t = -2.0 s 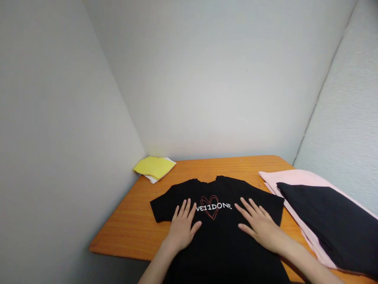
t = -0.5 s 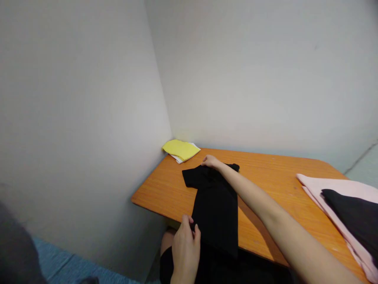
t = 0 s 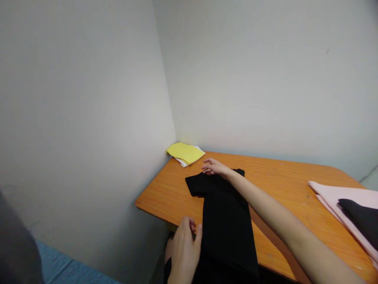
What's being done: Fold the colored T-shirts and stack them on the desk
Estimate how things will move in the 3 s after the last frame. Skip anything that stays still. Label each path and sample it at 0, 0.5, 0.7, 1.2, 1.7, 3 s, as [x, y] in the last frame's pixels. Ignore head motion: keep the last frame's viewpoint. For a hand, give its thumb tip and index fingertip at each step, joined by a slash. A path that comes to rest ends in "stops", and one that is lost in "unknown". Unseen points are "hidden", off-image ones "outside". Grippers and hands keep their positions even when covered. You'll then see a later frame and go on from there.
black T-shirt with heart print: [226, 215] [225, 212] [225, 212] [229, 215] [233, 217] [248, 231]
left hand: [197, 225]/[196, 228] [195, 176]/[189, 175] [195, 171]/[191, 172] [234, 199]/[234, 189] [239, 206]/[237, 190] [227, 212]/[219, 219]
right hand: [204, 165]/[203, 163] [205, 194]/[215, 182] [204, 193]/[218, 180] [223, 203]/[223, 205] [236, 167]/[238, 168] [272, 238]/[278, 242]

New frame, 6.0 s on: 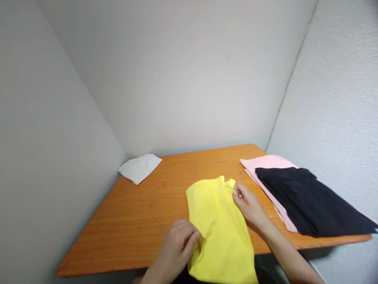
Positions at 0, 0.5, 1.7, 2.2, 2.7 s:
yellow T-shirt: [220, 229] [236, 257] [214, 187] [216, 195] [217, 200]
left hand: [198, 235]/[199, 245] [179, 207]/[185, 180] [81, 173]/[76, 167] unknown
right hand: [234, 194]/[239, 200] [235, 170]/[244, 169] unknown

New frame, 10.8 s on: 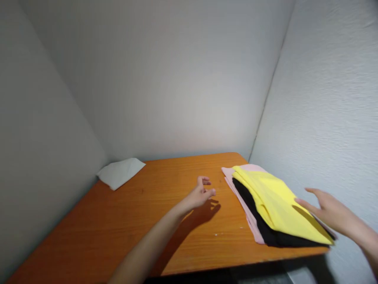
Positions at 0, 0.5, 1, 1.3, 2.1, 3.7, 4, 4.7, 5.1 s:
white T-shirt: [120, 172] [120, 171] [153, 200] [165, 215] hidden [145, 212] [139, 217] [153, 196] [175, 200]
left hand: [214, 188]/[210, 181] [130, 184]/[126, 180] [149, 220]/[153, 202] [114, 235]/[121, 223] [129, 234]/[136, 225] [5, 215]/[23, 214] outside [55, 137]/[52, 137] [142, 190]/[140, 182]

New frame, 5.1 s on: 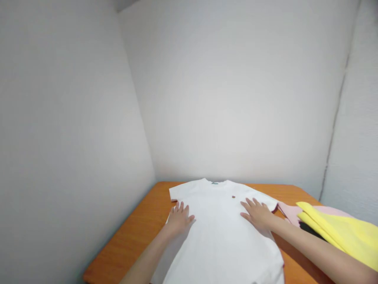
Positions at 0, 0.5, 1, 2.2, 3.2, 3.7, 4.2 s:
white T-shirt: [220, 233] [214, 244] [212, 247] [211, 241] [192, 244] [192, 253] [190, 249]
left hand: [188, 211]/[185, 203] [200, 246]/[191, 228] outside/[239, 258] [252, 282]/[254, 265] [207, 274]/[212, 269] unknown
right hand: [243, 212]/[243, 203] [246, 200]/[246, 194] [252, 200]/[252, 195] [253, 198]/[255, 194] [206, 166]/[208, 168] [166, 192]/[169, 191] [182, 213]/[188, 199]

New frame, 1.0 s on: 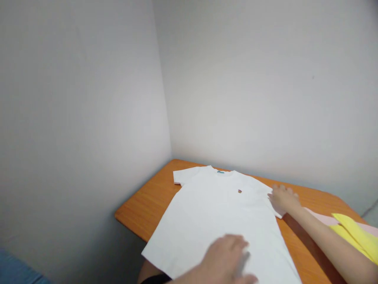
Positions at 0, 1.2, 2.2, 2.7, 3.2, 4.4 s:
white T-shirt: [217, 225] [217, 220] [200, 218] [197, 224] stops
left hand: [246, 265]/[245, 243] [254, 266]/[259, 253] [214, 248]/[220, 246] unknown
right hand: [270, 195]/[271, 191] [273, 194]/[276, 190] [225, 152]/[226, 153] [180, 168]/[183, 168] [192, 189]/[200, 179] [181, 199]/[189, 189]

